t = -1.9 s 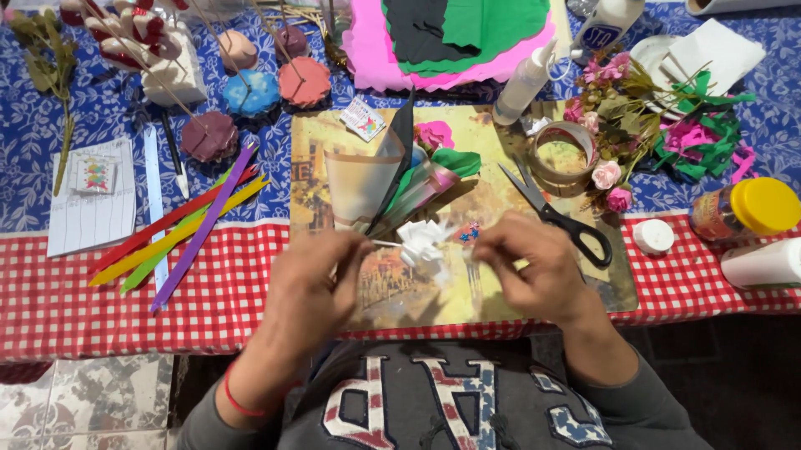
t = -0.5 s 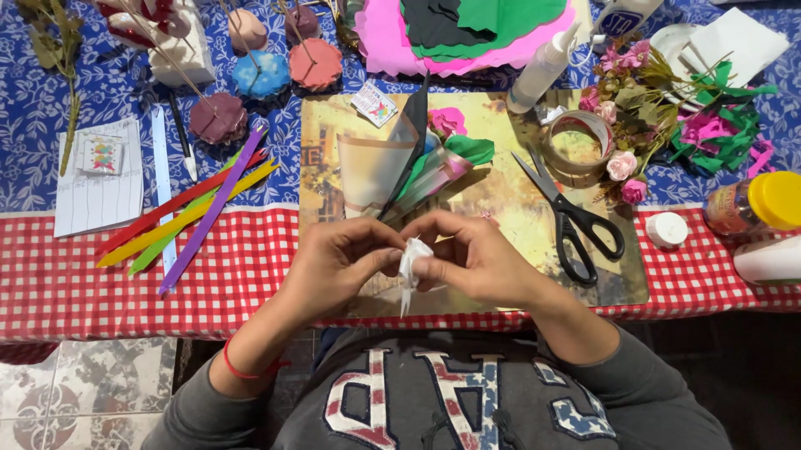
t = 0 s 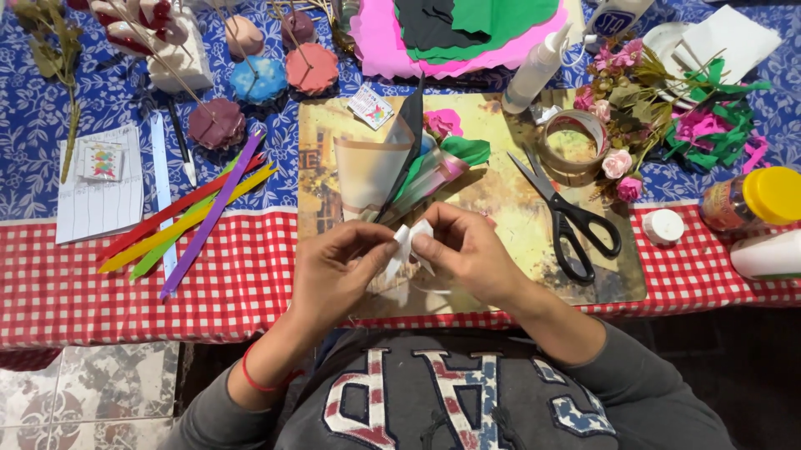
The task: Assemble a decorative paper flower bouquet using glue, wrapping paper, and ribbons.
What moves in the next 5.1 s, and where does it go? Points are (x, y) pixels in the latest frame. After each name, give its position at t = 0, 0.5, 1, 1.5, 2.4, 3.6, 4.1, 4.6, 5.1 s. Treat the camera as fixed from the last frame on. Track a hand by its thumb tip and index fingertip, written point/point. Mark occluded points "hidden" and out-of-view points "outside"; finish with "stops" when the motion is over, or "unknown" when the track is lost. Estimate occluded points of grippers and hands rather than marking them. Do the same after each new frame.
white ribbon bow: (408, 244) (372, 236) (377, 221) (360, 232) (359, 237) (369, 233) (366, 227) (370, 224) (375, 235)
left hand: (389, 249)/(391, 237) (350, 237)/(352, 238) (358, 222)/(356, 220) (342, 226)/(341, 227) (342, 246)/(350, 249) (363, 241)/(360, 242) (373, 241)/(347, 234) (368, 241)/(364, 232) (359, 228)/(360, 233)
right hand: (413, 245)/(416, 245) (381, 229)/(377, 237) (378, 235)/(369, 219) (362, 246)/(362, 258) (362, 250)/(360, 254) (376, 238)/(385, 257) (376, 238)/(385, 257) (387, 234)/(383, 242) (388, 236)/(391, 247)

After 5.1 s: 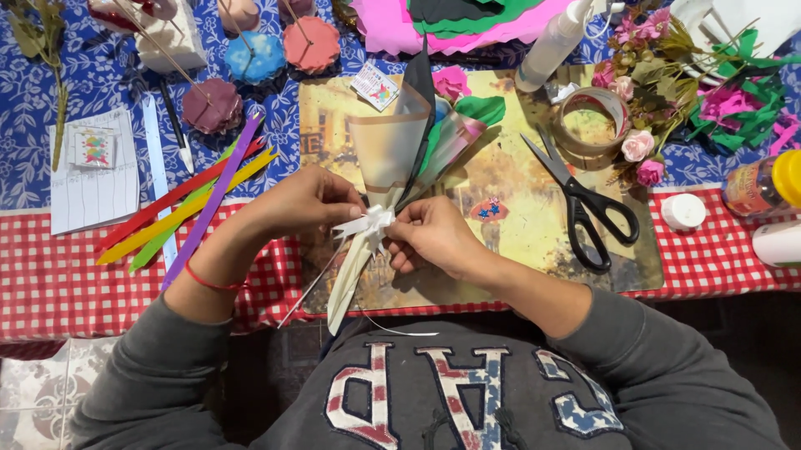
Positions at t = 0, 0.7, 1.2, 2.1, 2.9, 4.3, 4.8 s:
left hand: (358, 215)/(359, 220) (373, 226)/(381, 230) (389, 237)/(394, 228) (389, 266)/(394, 241) (380, 264)/(384, 242) (382, 262)/(384, 243) (379, 247)/(383, 242)
right hand: (388, 224)/(391, 235) (398, 224)/(396, 231) (409, 232)/(403, 232) (406, 232)/(404, 235) (434, 271)/(434, 277) (403, 255)/(408, 250) (400, 261)/(406, 253)

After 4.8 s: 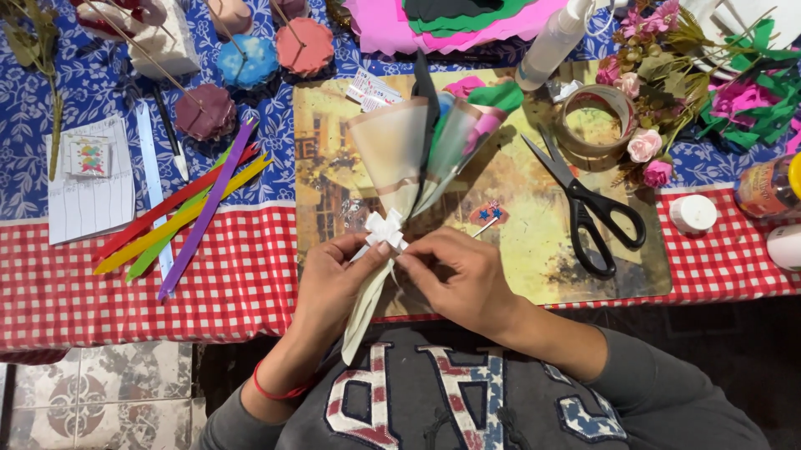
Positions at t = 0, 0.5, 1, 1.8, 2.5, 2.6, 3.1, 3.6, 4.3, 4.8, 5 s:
white ribbon bow: (384, 230) (382, 233) (388, 232) (384, 229) (398, 236) (404, 248) (400, 324) (396, 302) (369, 234) (385, 254) (366, 242)
paper-wrapped flower bouquet: (412, 169) (419, 170) (423, 168) (417, 165) (435, 172) (444, 177) (533, 265) (508, 273) (449, 138) (477, 147) (442, 121)
left hand: (384, 248)/(388, 243) (390, 255)/(393, 247) (385, 253)/(392, 243) (387, 246)/(393, 242) (393, 258)/(398, 247) (396, 270)/(399, 253) (379, 329)/(397, 309) (372, 302)/(390, 291) (360, 248)/(372, 230) (368, 272)/(389, 249) (365, 257)/(378, 242)
right hand: (405, 262)/(410, 255) (394, 281)/(388, 263) (404, 296)/(388, 274) (395, 293)/(401, 271) (432, 235)/(428, 227) (428, 243)/(419, 241) (447, 277)/(413, 235) (439, 187)/(432, 184) (445, 292)/(441, 283) (442, 233)/(429, 205) (441, 258)/(440, 254)

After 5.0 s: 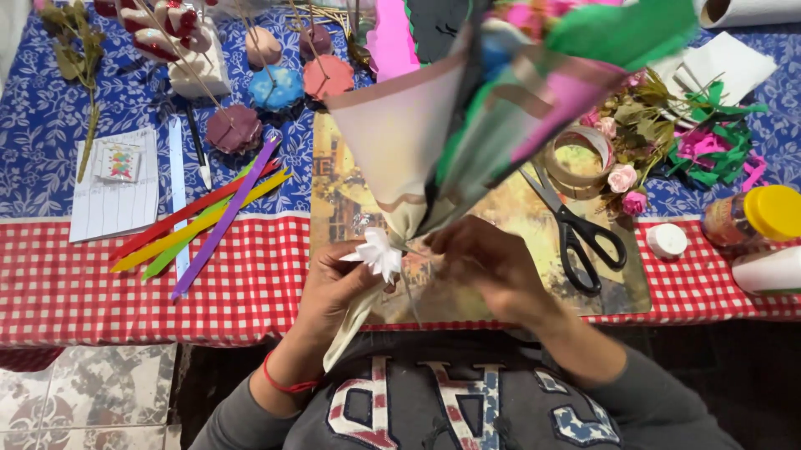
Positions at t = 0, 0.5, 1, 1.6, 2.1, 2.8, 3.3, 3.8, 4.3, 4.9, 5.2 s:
white ribbon bow: (378, 254) (388, 259) (396, 265) (409, 275) (409, 280) (398, 319) (410, 273) (411, 276) (411, 284) (431, 306) (437, 311)
paper-wrapped flower bouquet: (451, 150) (456, 152) (479, 162) (494, 196) (487, 202) (546, 287) (491, 186) (484, 189) (503, 198) (555, 242) (563, 255)
left hand: (376, 268)/(386, 256) (386, 274)/(400, 263) (388, 278)/(402, 257) (408, 294)/(426, 266) (391, 291)/(393, 282) (379, 318)/(385, 307) (407, 284)/(402, 275) (408, 286)/(399, 280) (413, 297)/(407, 289) (425, 318)/(421, 305) (429, 321)/(428, 306)
right hand: (447, 270)/(445, 266) (452, 278)/(463, 245) (433, 280)/(426, 297) (437, 269)/(435, 249) (520, 285)/(504, 267) (463, 239)/(469, 238) (526, 245)/(508, 232) (441, 295)/(435, 287) (466, 274)/(462, 255) (478, 307)/(466, 280) (499, 288)/(488, 279)

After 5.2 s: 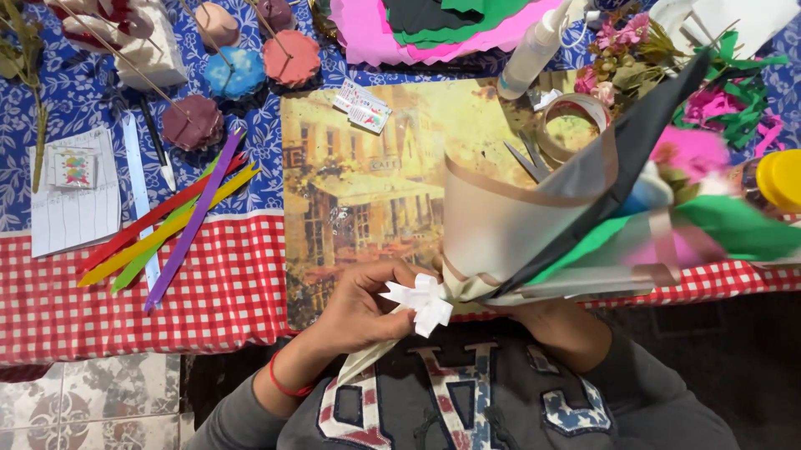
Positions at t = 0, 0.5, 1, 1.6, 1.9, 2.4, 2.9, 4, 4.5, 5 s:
white ribbon bow: (424, 302) (413, 296) (425, 282) (435, 261) (434, 266) (434, 279) (425, 275) (387, 222) (386, 217) (415, 227)
paper-wrapped flower bouquet: (557, 238) (529, 229) (540, 215) (536, 204) (543, 207) (551, 220) (547, 214) (440, 163) (440, 162) (457, 160)
left hand: (416, 314)/(416, 297) (406, 303)/(404, 287) (405, 311)/(407, 257) (408, 304)/(428, 269) (409, 271)/(378, 216) (403, 279)/(415, 288) (409, 275)/(417, 291) (384, 248)/(377, 223) (398, 251)/(396, 214) (414, 236)/(411, 234)
right hand: (488, 275)/(477, 266) (464, 281)/(446, 255) (460, 268)/(445, 244) (479, 270)/(468, 251) (479, 270)/(469, 251) (477, 270)/(470, 250) (455, 243)/(446, 215) (409, 226)/(401, 236) (414, 236)/(408, 246) (435, 242)/(431, 242)

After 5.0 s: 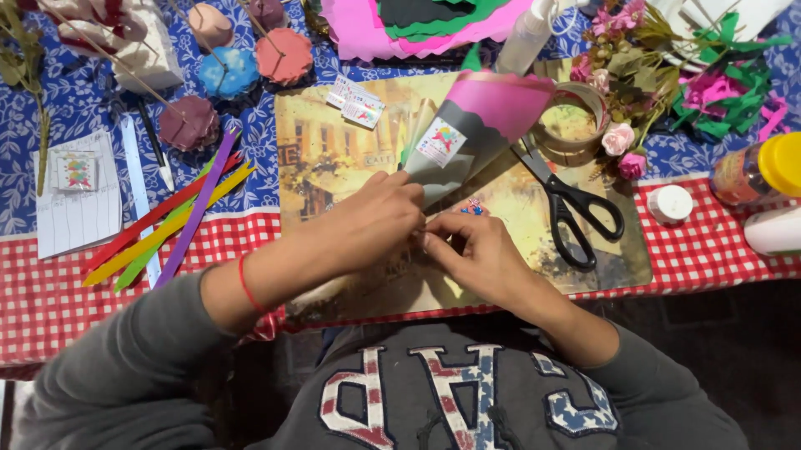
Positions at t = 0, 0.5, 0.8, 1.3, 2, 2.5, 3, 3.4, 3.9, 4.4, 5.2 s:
white ribbon bow: (406, 225) (435, 234) (432, 247) (439, 243) (433, 239) (430, 236) (433, 242) (414, 249) (412, 245) (420, 251) (416, 255)
paper-wrapped flower bouquet: (447, 156) (439, 161) (439, 163) (441, 165) (452, 169) (446, 166) (448, 166) (449, 176) stops
left hand: (406, 235)/(403, 232) (417, 243)/(422, 234) (426, 242)/(420, 232) (423, 253)/(450, 230) (417, 264)/(424, 243) (413, 239)/(422, 234) (420, 236)/(426, 237) (412, 228)/(406, 221) (402, 223)/(396, 214) (426, 227)/(407, 217) (411, 235)/(420, 227)
right hand: (427, 240)/(424, 241) (453, 245)/(458, 244) (454, 275)/(464, 272) (463, 218)/(455, 220) (434, 235)/(429, 228) (451, 245)/(460, 229) (471, 258)/(474, 264) (465, 260)/(467, 278) (439, 271)/(439, 283) (448, 251)/(446, 246) (441, 265)/(441, 262)

